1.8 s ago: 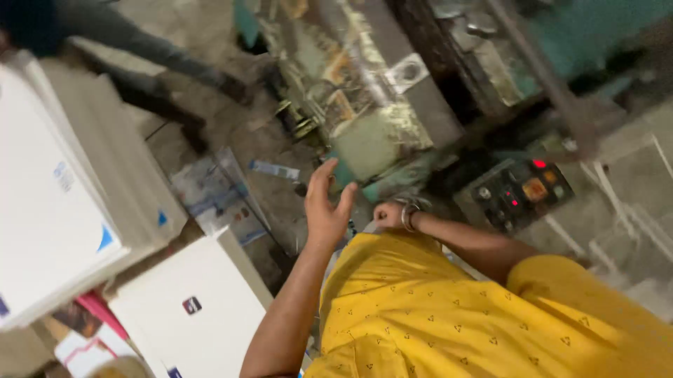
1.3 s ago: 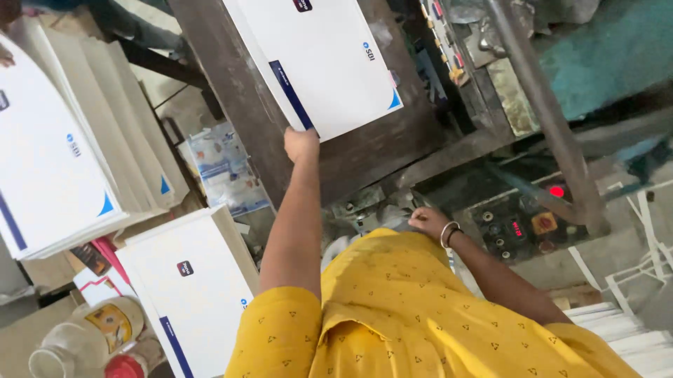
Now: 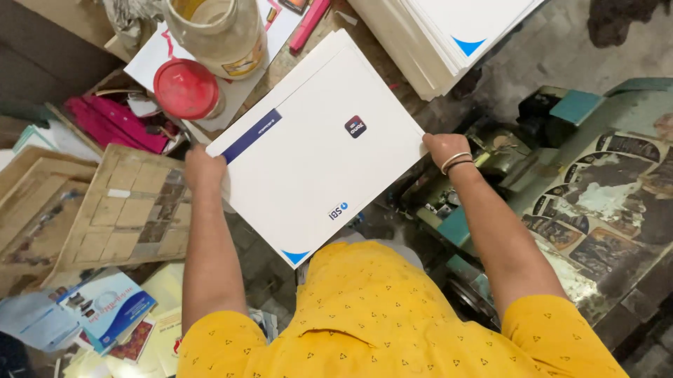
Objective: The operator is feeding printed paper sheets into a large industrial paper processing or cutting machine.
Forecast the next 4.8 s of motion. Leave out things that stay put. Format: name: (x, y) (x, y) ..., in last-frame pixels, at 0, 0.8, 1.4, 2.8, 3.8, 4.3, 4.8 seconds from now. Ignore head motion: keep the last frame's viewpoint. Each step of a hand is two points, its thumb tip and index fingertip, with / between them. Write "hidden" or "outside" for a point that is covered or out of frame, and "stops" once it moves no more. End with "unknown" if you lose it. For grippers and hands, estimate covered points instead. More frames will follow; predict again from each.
white SBI printed sheet: (316, 150) (364, 130) (364, 130) (364, 130) (364, 130) hidden hidden
white SBI printed sheet: hidden hidden outside hidden (555, 202) (318, 189) (313, 152)
left hand: (218, 156)/(205, 147) (476, 343)/(485, 307) outside (538, 356)/(537, 339) (489, 192)/(485, 179) (193, 160)/(181, 154) (208, 163)/(187, 149)
right hand: (429, 147)/(426, 136) (537, 368)/(572, 367) outside outside (518, 291)/(511, 290) (426, 209)/(417, 200) (417, 155)/(416, 128)

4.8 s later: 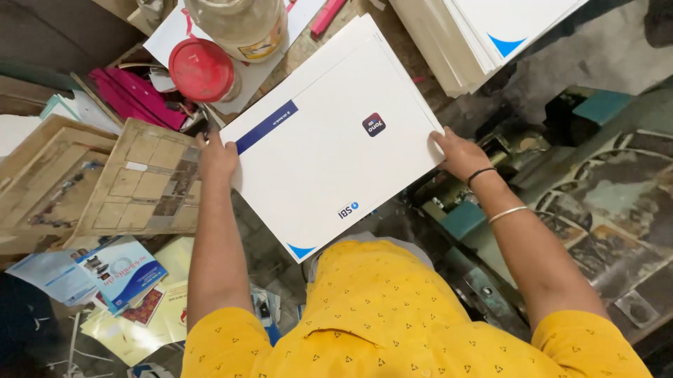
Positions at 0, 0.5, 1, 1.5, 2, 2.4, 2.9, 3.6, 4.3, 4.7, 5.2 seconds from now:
white SBI printed sheet: (331, 142) (324, 130) (324, 74) (324, 74) (324, 74) hidden hidden hidden hidden hidden hidden
white SBI printed sheet: (656, 184) (656, 184) (656, 184) (592, 213) (331, 167) (319, 126) (310, 124) (289, 51) (289, 51) hidden hidden
white SBI printed sheet: hidden hidden hidden (671, 167) (671, 167) hidden hidden outside (445, 160) (321, 137) (312, 124)
left hand: (227, 144)/(208, 129) (300, 140)/(284, 121) (637, 335)/(641, 310) (507, 189)/(501, 178) (197, 126)/(194, 123) (208, 126)/(181, 112) (229, 123)/(208, 107) (628, 313)/(632, 288) (363, 113)/(356, 111) (181, 125)/(176, 120) (206, 121)/(194, 113)
right hand: (438, 154)/(440, 127) (447, 227)/(461, 209) (511, 322)/(491, 296) (543, 322)/(520, 292) (440, 196)/(430, 187) (433, 127)/(441, 102) (430, 179)/(449, 148) (460, 293)/(457, 284) (460, 243)/(445, 236) (437, 152)/(438, 136) (436, 134)/(433, 117)

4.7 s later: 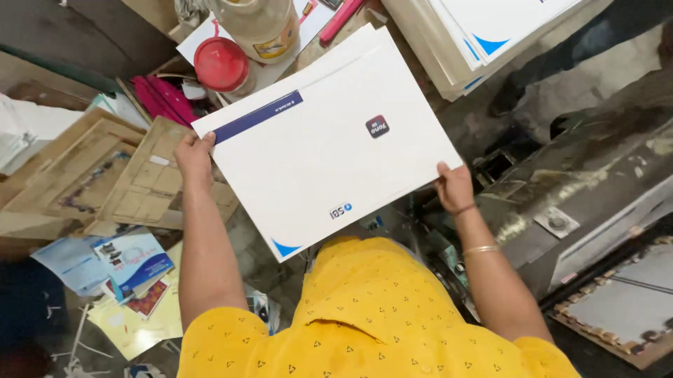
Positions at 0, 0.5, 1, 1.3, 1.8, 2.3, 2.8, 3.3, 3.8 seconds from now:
white SBI printed sheet: (328, 147) (322, 137) (369, 138) (369, 138) (369, 138) (369, 138) hidden hidden hidden
white SBI printed sheet: hidden hidden hidden hidden (623, 211) (355, 164) (315, 123) (332, 129) (502, 204)
left hand: (211, 134)/(208, 130) (232, 133)/(223, 127) (415, 170)/(414, 154) (622, 340)/(629, 319) (519, 207)/(508, 201) (240, 109)/(238, 106) (232, 128)/(213, 111) (266, 125)/(238, 111) (625, 329)/(636, 306)
right hand: (436, 166)/(438, 152) (436, 150)/(433, 136) (439, 263)/(443, 253) (466, 301)/(462, 300) (472, 308)/(467, 308) (438, 216)/(430, 208) (427, 145)/(428, 120) (424, 209)/(435, 196) (460, 295)/(452, 304)

